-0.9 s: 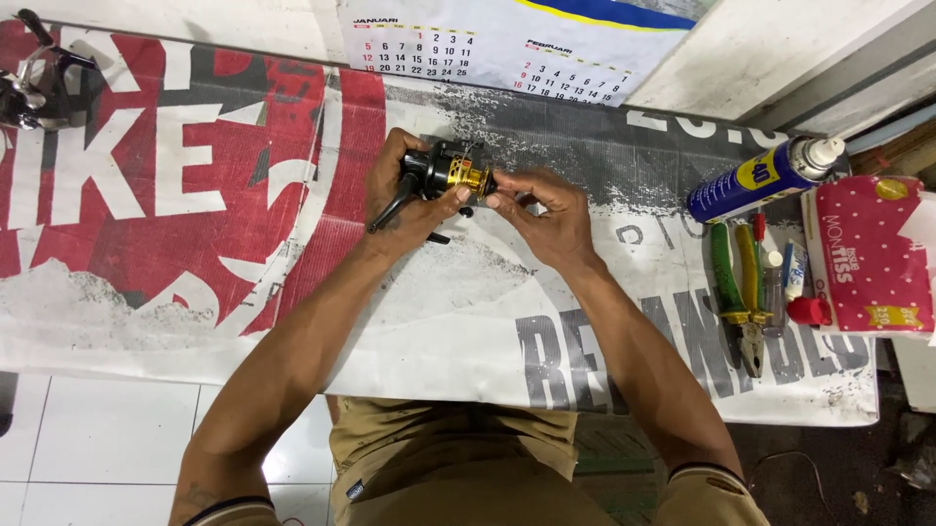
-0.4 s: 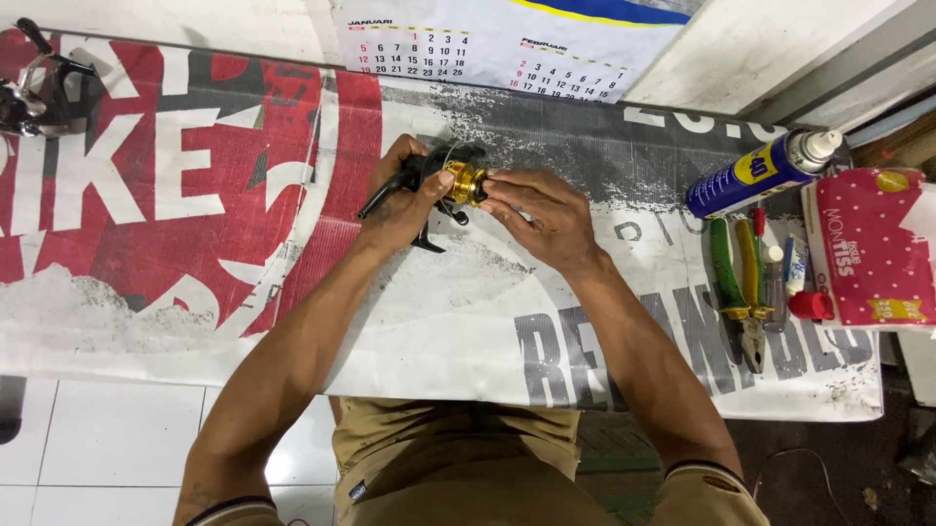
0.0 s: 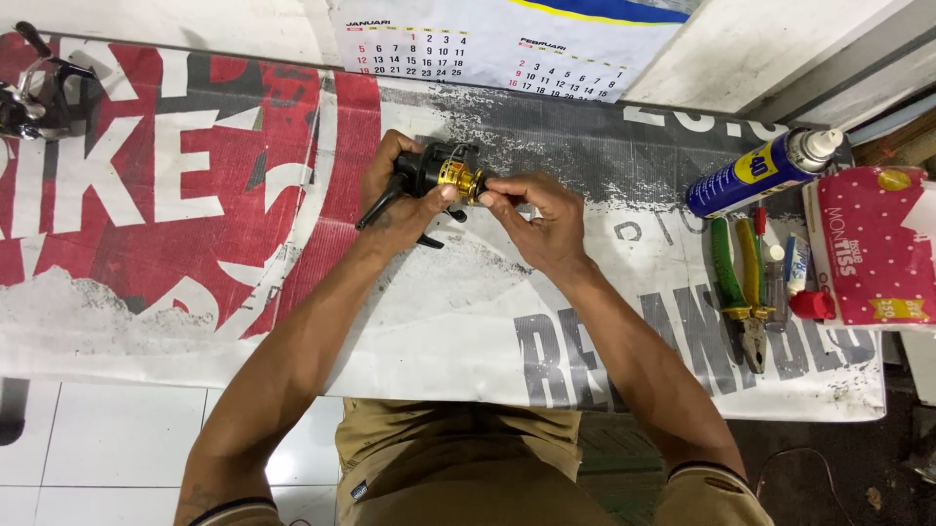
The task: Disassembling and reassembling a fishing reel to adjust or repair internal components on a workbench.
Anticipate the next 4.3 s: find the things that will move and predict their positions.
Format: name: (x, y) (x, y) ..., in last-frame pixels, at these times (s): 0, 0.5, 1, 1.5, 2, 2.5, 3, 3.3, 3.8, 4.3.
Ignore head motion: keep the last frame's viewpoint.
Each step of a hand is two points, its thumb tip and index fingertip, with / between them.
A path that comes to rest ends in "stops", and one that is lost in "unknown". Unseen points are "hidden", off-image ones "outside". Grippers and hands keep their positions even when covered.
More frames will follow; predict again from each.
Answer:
left hand: (461, 181)/(431, 158) (468, 190)/(424, 154) (447, 165)/(421, 161) (445, 161)/(419, 161) (448, 175)/(421, 160) (446, 164)/(423, 161) (452, 172)/(424, 157) (443, 167)/(423, 159) (443, 169)/(422, 159) (446, 175)/(421, 161)
right hand: (485, 195)/(490, 185) (489, 187)/(490, 187) (485, 199)/(486, 195) (483, 202)/(487, 180) (490, 195)/(490, 215) (489, 201)/(491, 179) (490, 193)/(492, 206) (483, 201)/(484, 185) (492, 194)/(497, 189) (493, 193)/(490, 213)

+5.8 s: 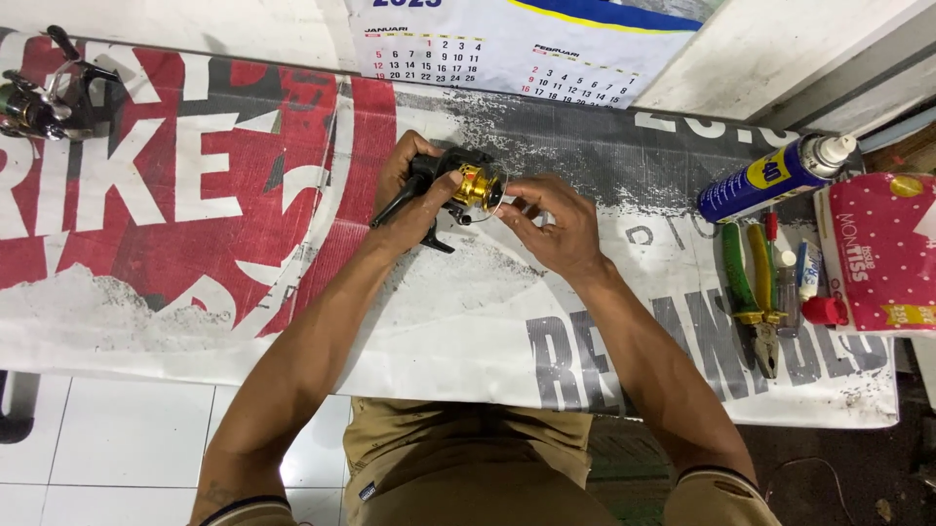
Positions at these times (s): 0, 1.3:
right hand: (502, 202)/(510, 187) (502, 193)/(499, 204)

